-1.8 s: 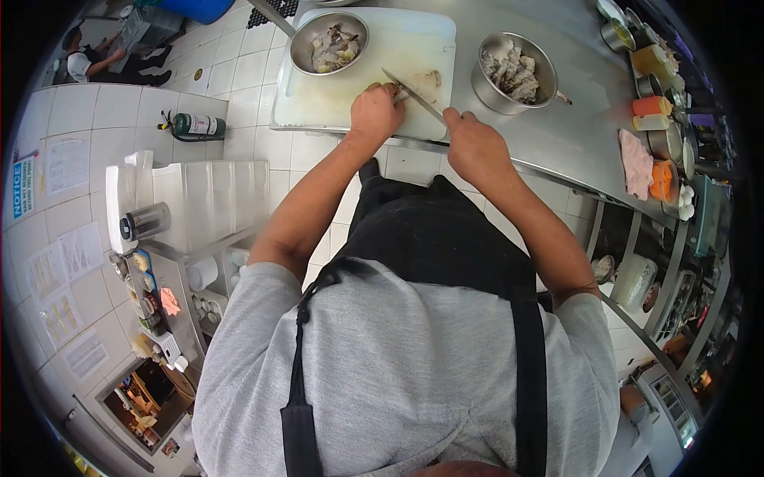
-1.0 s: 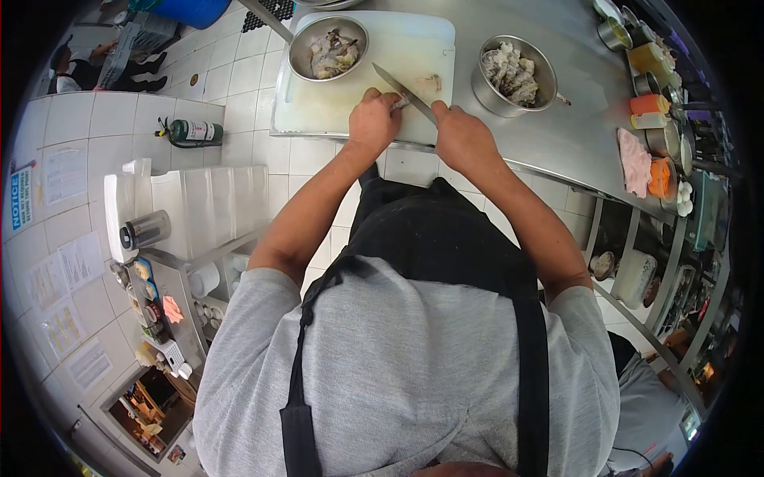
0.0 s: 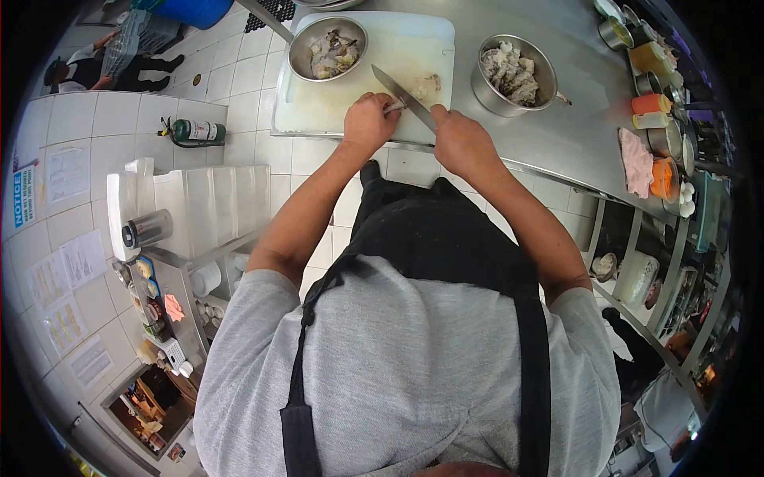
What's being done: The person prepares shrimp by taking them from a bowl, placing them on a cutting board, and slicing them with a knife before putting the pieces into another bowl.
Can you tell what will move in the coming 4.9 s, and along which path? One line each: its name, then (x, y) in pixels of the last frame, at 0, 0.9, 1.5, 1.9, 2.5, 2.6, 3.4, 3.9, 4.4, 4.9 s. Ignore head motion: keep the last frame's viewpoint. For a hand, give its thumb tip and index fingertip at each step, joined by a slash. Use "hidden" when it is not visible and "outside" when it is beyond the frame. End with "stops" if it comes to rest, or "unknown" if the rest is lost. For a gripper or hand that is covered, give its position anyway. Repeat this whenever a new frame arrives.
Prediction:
large steel cleaver: (408, 100) (399, 107) (429, 91) (443, 94) (439, 107) (439, 106) (447, 88) (442, 95) (443, 97) (447, 99)
raw shrimp: (398, 105) (407, 99) (414, 97) (413, 42) (542, 66) hidden hidden hidden hidden hidden
raw shrimp: (562, 98) (562, 98) (562, 98) (562, 98) (562, 98) (562, 98) (572, 78) hidden hidden hidden
raw shrimp: hidden hidden hidden hidden hidden hidden hidden hidden (334, 61) (403, 55)
left hand: (395, 113)/(389, 104) (388, 116)/(383, 109) (412, 104)/(407, 94) (415, 55)/(404, 47) (539, 75)/(534, 65) (569, 78)/(564, 66) (566, 74)/(563, 65) outside (329, 66)/(323, 56) (413, 69)/(400, 61)
right hand: (445, 134)/(442, 121) (436, 142)/(433, 131) (452, 126)/(458, 116) (463, 132)/(467, 123) (455, 140)/(457, 130) (455, 137)/(456, 128) (460, 132)/(459, 126) (456, 137)/(460, 127) (452, 131)/(464, 122) (455, 133)/(467, 127)

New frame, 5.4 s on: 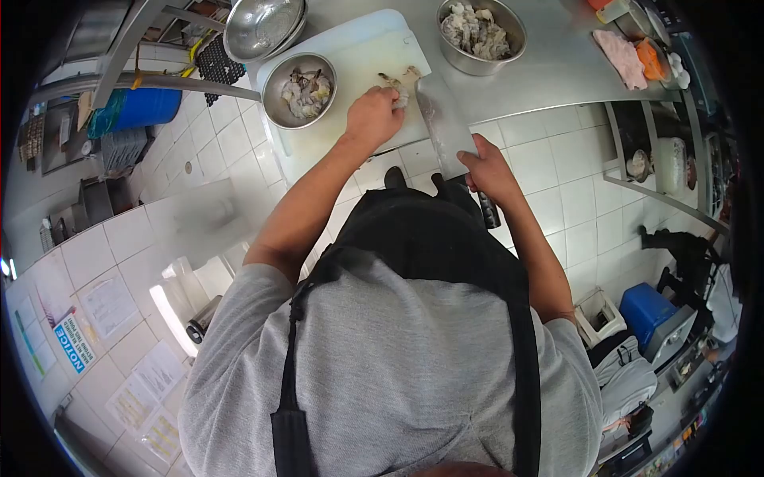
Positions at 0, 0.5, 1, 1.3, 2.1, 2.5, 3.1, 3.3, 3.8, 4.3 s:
large steel cleaver: (446, 131) (437, 136) (430, 126) (429, 131) (443, 113) (456, 119) (423, 114) (412, 113) (401, 101) (400, 107)
raw shrimp: (398, 91) (397, 90) (395, 96) (390, 98) (396, 107) (395, 111) (388, 123) (393, 111) (398, 106) (393, 105)
left hand: (400, 112)/(393, 98) (394, 108)/(394, 92) (397, 112)/(386, 95) (396, 111)/(381, 102) (391, 111)/(379, 106) (384, 109)/(388, 99) (392, 118)/(378, 120) (387, 121)/(380, 114) (396, 115)/(396, 105) (395, 113)/(390, 107)
right hand: (459, 152)/(460, 145) (452, 158)/(450, 152) (442, 145)/(442, 141) (441, 153)/(440, 148) (455, 140)/(467, 128) (470, 150)/(479, 136) (449, 153)/(456, 141) (443, 151)/(447, 140) (439, 139)/(437, 126) (440, 142)/(438, 131)

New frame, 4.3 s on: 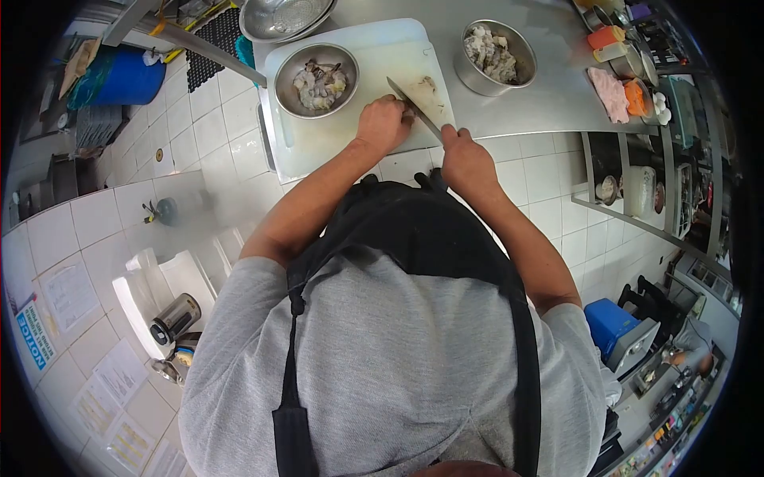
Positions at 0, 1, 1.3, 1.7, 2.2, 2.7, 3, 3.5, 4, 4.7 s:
large steel cleaver: (419, 113) (414, 113) (417, 112) (415, 114) (414, 122) (412, 126) (403, 119) (444, 127) (442, 118) (451, 110)
raw shrimp: (407, 111) (403, 113) (401, 118) (404, 121) (407, 114) (411, 112) (413, 114) (417, 123) (416, 119) (500, 29)
left hand: (408, 118)/(402, 112) (406, 123)/(401, 114) (398, 123)/(395, 114) (401, 126)/(397, 119) (396, 134)/(393, 126) (394, 135)/(390, 128) (394, 142)/(389, 135) (411, 125)/(408, 117) (413, 124)/(413, 115) (498, 41)/(484, 28)
right hand: (453, 152)/(452, 141) (451, 151)/(449, 139) (455, 152)/(453, 139) (448, 148)/(446, 137) (447, 155)/(445, 142) (447, 159)/(444, 148) (437, 150)/(435, 139) (464, 159)/(472, 151) (463, 154)/(470, 146) (470, 151)/(472, 140)

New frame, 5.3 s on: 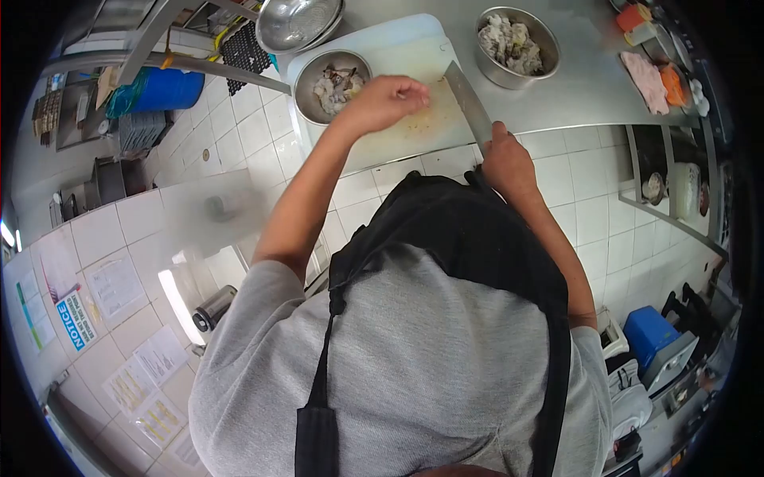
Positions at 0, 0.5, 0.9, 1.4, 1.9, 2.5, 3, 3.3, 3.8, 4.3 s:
large steel cleaver: (472, 109) (460, 107) (469, 108) (476, 135) (456, 143) (452, 146) (443, 131) (444, 132) (438, 122) (451, 121)
raw shrimp: hidden (349, 88) (342, 65) (416, 100) (415, 101) (413, 102) (411, 107) (412, 108) (411, 110) (415, 114)
left hand: (424, 97)/(425, 90) (346, 99)/(343, 82) (350, 69)/(345, 65) (419, 117)/(412, 103) (415, 118)/(409, 100) (415, 123)/(408, 105) (419, 123)/(405, 110) (421, 122)/(405, 111) (418, 120)/(402, 110) (413, 122)/(402, 111)
right hand: (492, 146)/(498, 136) (484, 144)/(490, 135) (487, 145)/(496, 136) (494, 157)/(501, 144) (470, 169)/(473, 154) (465, 168)/(463, 158) (457, 154)/(462, 148) (457, 152)/(463, 148) (450, 146)/(455, 143) (465, 146)/(476, 138)

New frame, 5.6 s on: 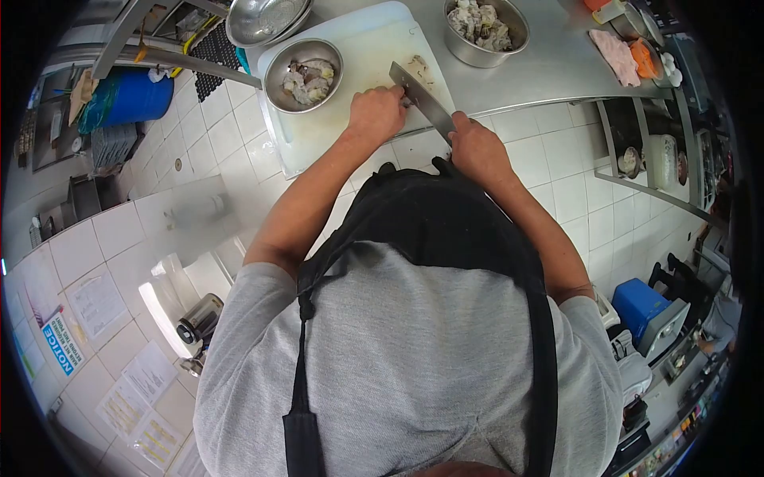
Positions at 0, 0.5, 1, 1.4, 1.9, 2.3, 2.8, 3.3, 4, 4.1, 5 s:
large steel cleaver: (426, 104) (406, 79) (404, 86) (405, 92) (402, 94) (404, 105) (394, 104) (386, 100) (435, 73) stops
left hand: (397, 107)/(394, 100) (406, 102)/(402, 96) (401, 105)/(398, 99) (399, 107)/(397, 100) (396, 107)/(393, 101) (392, 115)/(388, 107) (389, 113)/(383, 113) (386, 118)/(380, 113) (401, 108)/(393, 103) (404, 102)/(396, 99) (319, 77)/(303, 75)
right hand: (454, 135)/(460, 128) (440, 108)/(442, 100) (442, 116)/(439, 105) (446, 125)/(443, 114) (442, 123)/(438, 112) (446, 134)/(444, 123) (432, 131)/(431, 121) (426, 123)/(423, 113) (456, 104)/(464, 96) (457, 104)/(464, 97) (460, 109)/(462, 95)

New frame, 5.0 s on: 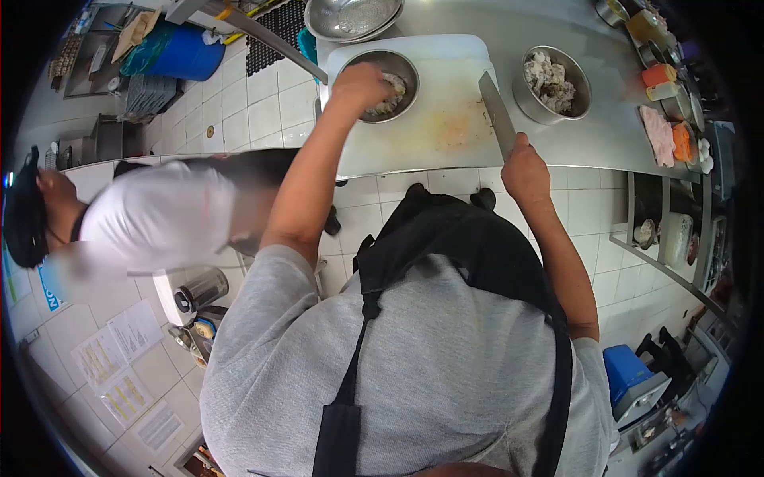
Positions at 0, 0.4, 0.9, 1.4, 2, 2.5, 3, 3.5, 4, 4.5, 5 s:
large steel cleaver: (498, 117) (498, 116) (499, 117) (500, 132) (489, 160) (486, 159) (487, 156) (486, 155) (481, 152) (475, 146) (481, 142)
raw shrimp: hidden (394, 80) (415, 63) (453, 120) (451, 120) (452, 118) (451, 117) (451, 117) (449, 119) (443, 124) (448, 130)
left hand: (393, 92)/(377, 85) (401, 88)/(387, 86) (417, 84)/(404, 76) (455, 134)/(447, 121) (452, 136)/(445, 122) (451, 136)/(446, 121) (453, 136)/(446, 119) (453, 135)/(446, 119) (452, 136)/(443, 120) (452, 137)/(438, 125) (456, 134)/(439, 126)
right hand: (516, 160)/(520, 147) (515, 158)/(519, 148) (515, 158)/(521, 148) (514, 164)/(522, 155) (502, 183)/(502, 176) (499, 180)/(501, 173) (497, 181)/(498, 176) (496, 179)/(499, 177) (493, 175)/(496, 172) (484, 170)/(489, 161) (492, 167)/(500, 161)

